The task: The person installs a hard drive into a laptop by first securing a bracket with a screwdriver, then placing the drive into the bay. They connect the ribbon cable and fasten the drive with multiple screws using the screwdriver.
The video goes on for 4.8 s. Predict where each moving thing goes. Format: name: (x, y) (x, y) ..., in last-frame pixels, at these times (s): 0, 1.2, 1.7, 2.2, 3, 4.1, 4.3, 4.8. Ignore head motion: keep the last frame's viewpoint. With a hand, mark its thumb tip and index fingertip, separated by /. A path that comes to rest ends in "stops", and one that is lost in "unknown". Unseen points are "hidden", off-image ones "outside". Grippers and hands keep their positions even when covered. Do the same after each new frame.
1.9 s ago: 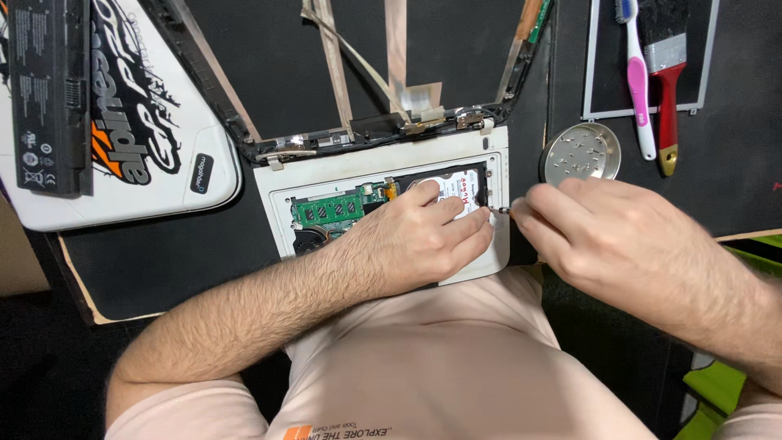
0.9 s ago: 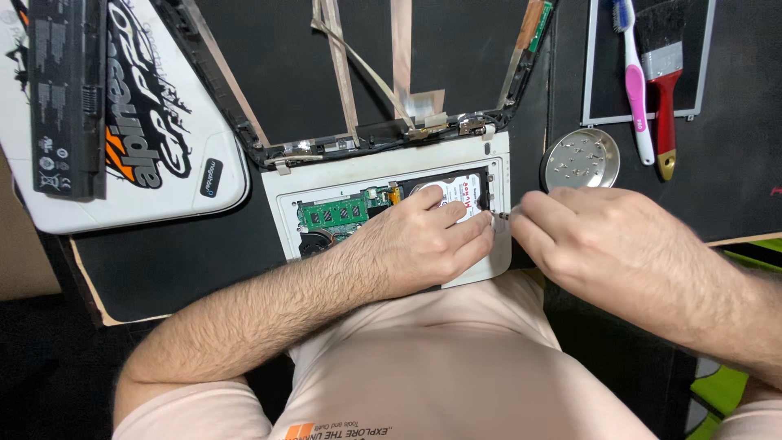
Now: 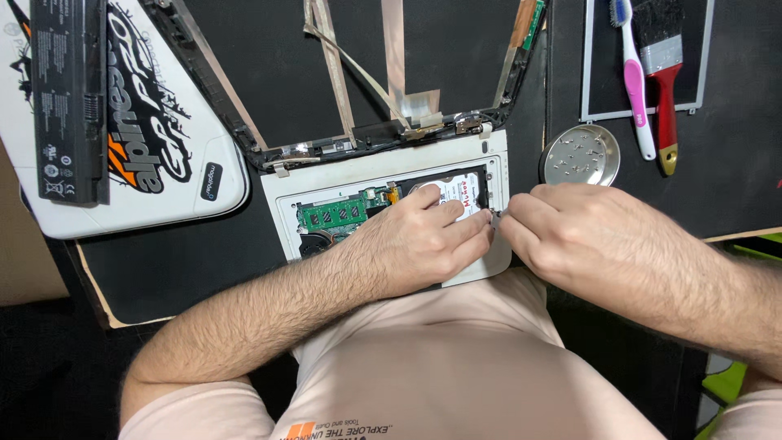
orange-red screwdriver: hidden (686, 172) (659, 169) (644, 183) (581, 201) (580, 216) stops
left hand: (476, 226)/(478, 233) (480, 229)/(485, 200) (485, 205)/(485, 199) (484, 207)/(483, 200) (502, 221)/(501, 198) stops
right hand: (547, 220)/(545, 247) (650, 166)/(714, 143) (624, 165)/(701, 148) (612, 177)/(686, 158) (561, 201)/(613, 182) (549, 222)/(619, 206) stops

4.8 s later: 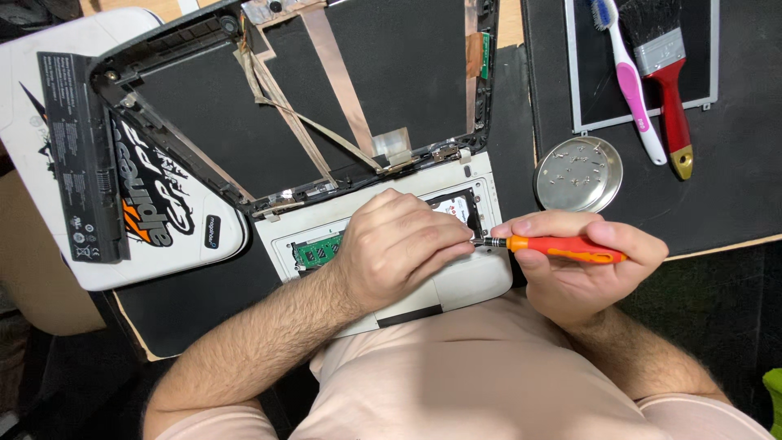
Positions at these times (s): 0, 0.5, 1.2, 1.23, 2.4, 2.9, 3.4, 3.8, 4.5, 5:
orange-red screwdriver: (556, 247) (555, 246) (536, 212) (535, 212) (525, 210) (510, 211) (500, 205) (492, 196) hidden hidden
left hand: (473, 247)/(469, 232) (472, 243)/(468, 233) (472, 243)/(466, 221) (471, 242)/(465, 221) (472, 243)/(467, 225) (469, 240)/(464, 228) (470, 249)/(463, 227) (468, 236)/(462, 227) (461, 230)/(454, 231) (464, 237)/(458, 229)
right hand: (522, 253)/(599, 238) (521, 254)/(598, 237) (512, 210)/(581, 215) (511, 209)/(580, 214) (503, 209)/(565, 211) (488, 209)/(527, 215) (484, 208)/(511, 202) (504, 207)/(508, 183) (540, 188)/(534, 216) (530, 197)/(532, 223)

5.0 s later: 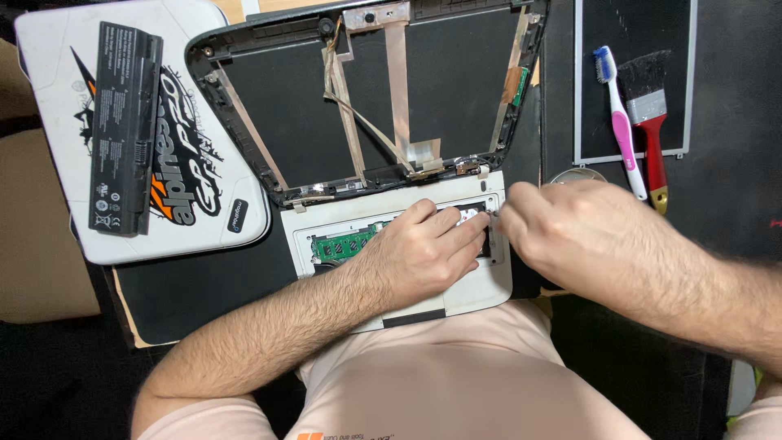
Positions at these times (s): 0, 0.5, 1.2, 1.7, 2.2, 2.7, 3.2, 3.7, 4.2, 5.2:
orange-red screwdriver: hidden hidden hidden hidden (536, 273) (521, 272) (526, 272) (531, 260) (570, 270) (661, 213)
left hand: (482, 244)/(476, 237) (483, 245)/(472, 242) (482, 244)/(471, 242) (440, 231)/(443, 232) (357, 287)/(356, 291) (410, 300)/(407, 284) (357, 284)/(342, 270) (305, 289)/(298, 279) (298, 273)/(300, 264) (286, 255)/(289, 241)
right hand: (543, 214)/(544, 236) (543, 215)/(532, 229) (544, 217)/(532, 234) (553, 215)/(542, 228) (517, 270)/(532, 262) (505, 267)/(519, 264) (515, 269)/(532, 270) (525, 256)/(542, 255) (558, 259)/(576, 264) (644, 199)/(697, 207)

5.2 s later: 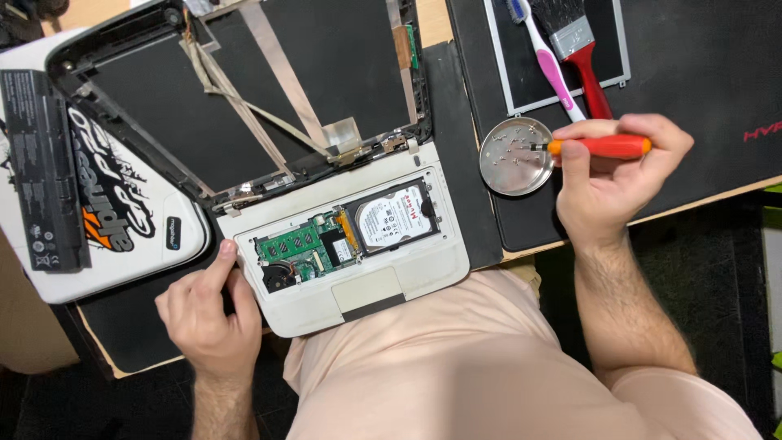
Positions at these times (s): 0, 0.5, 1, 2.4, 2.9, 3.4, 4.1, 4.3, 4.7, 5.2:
orange-red screwdriver: (593, 147) (620, 141) (611, 156) (602, 159) (537, 131) (466, 135) (453, 148) (457, 146) stops
left hand: (231, 262)/(226, 247) (223, 244)/(220, 246) (291, 247)/(286, 246) (308, 240)/(305, 241) (388, 214)/(371, 223) (411, 187)/(405, 198) (412, 188)/(416, 193) stops
right hand: (574, 135)/(626, 131) (608, 125)/(652, 116) (600, 139)/(632, 133) (590, 142)/(624, 142) (511, 140)/(557, 97) (440, 144)/(459, 110) (430, 165)/(441, 129) (435, 159)/(443, 126) (435, 161)/(440, 124) (437, 157)/(448, 121)

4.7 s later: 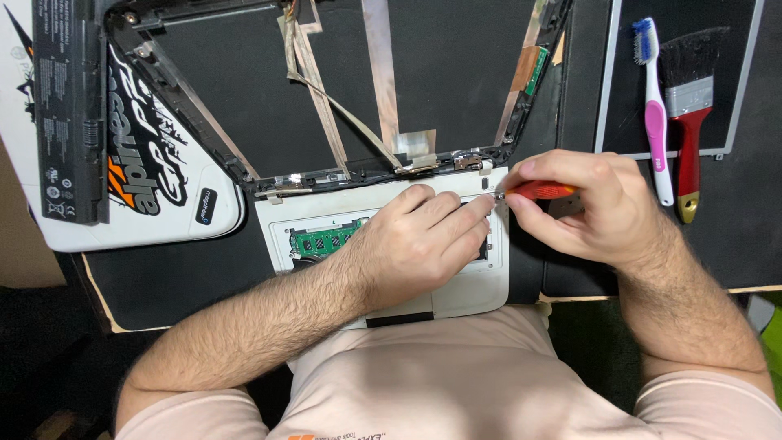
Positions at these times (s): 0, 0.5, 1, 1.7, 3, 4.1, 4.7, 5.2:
orange-red screwdriver: (538, 191) (546, 190) (543, 192) (542, 192) (532, 210) (538, 202) stops
right hand: (508, 197)/(532, 166) (513, 195)/(543, 165) (510, 194)/(540, 170) (508, 194)/(537, 170) (508, 209)/(529, 197) (509, 195)/(538, 184) (512, 194)/(541, 184) (506, 200)/(532, 185)

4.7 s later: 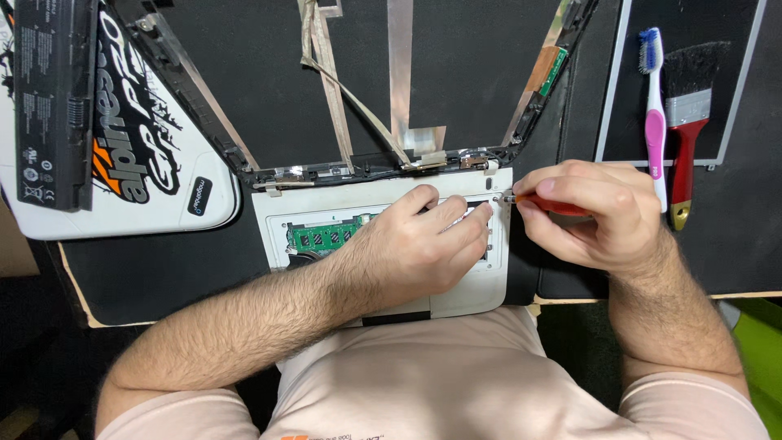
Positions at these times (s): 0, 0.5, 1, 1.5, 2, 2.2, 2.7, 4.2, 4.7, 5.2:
orange-red screwdriver: (547, 204) (546, 204) (532, 208) (534, 209) (531, 208) (533, 212) (535, 211) (533, 209) (528, 208) (534, 207)
left hand: (474, 228)/(478, 229) (474, 227)/(475, 232) (484, 228)/(477, 236) (495, 241)/(488, 229) (492, 245)/(486, 230) (493, 243)/(485, 230) (492, 244)/(482, 230) (482, 225)/(468, 240) (488, 244)/(479, 230) (478, 224)/(469, 239)
right hand: (518, 196)/(551, 186) (512, 201)/(542, 187) (518, 218)/(525, 208) (511, 214)/(541, 219) (516, 215)/(538, 219) (515, 211)/(534, 221) (517, 215)/(548, 219) (510, 215)/(550, 219) (513, 215)/(538, 220) (518, 213)/(557, 214)

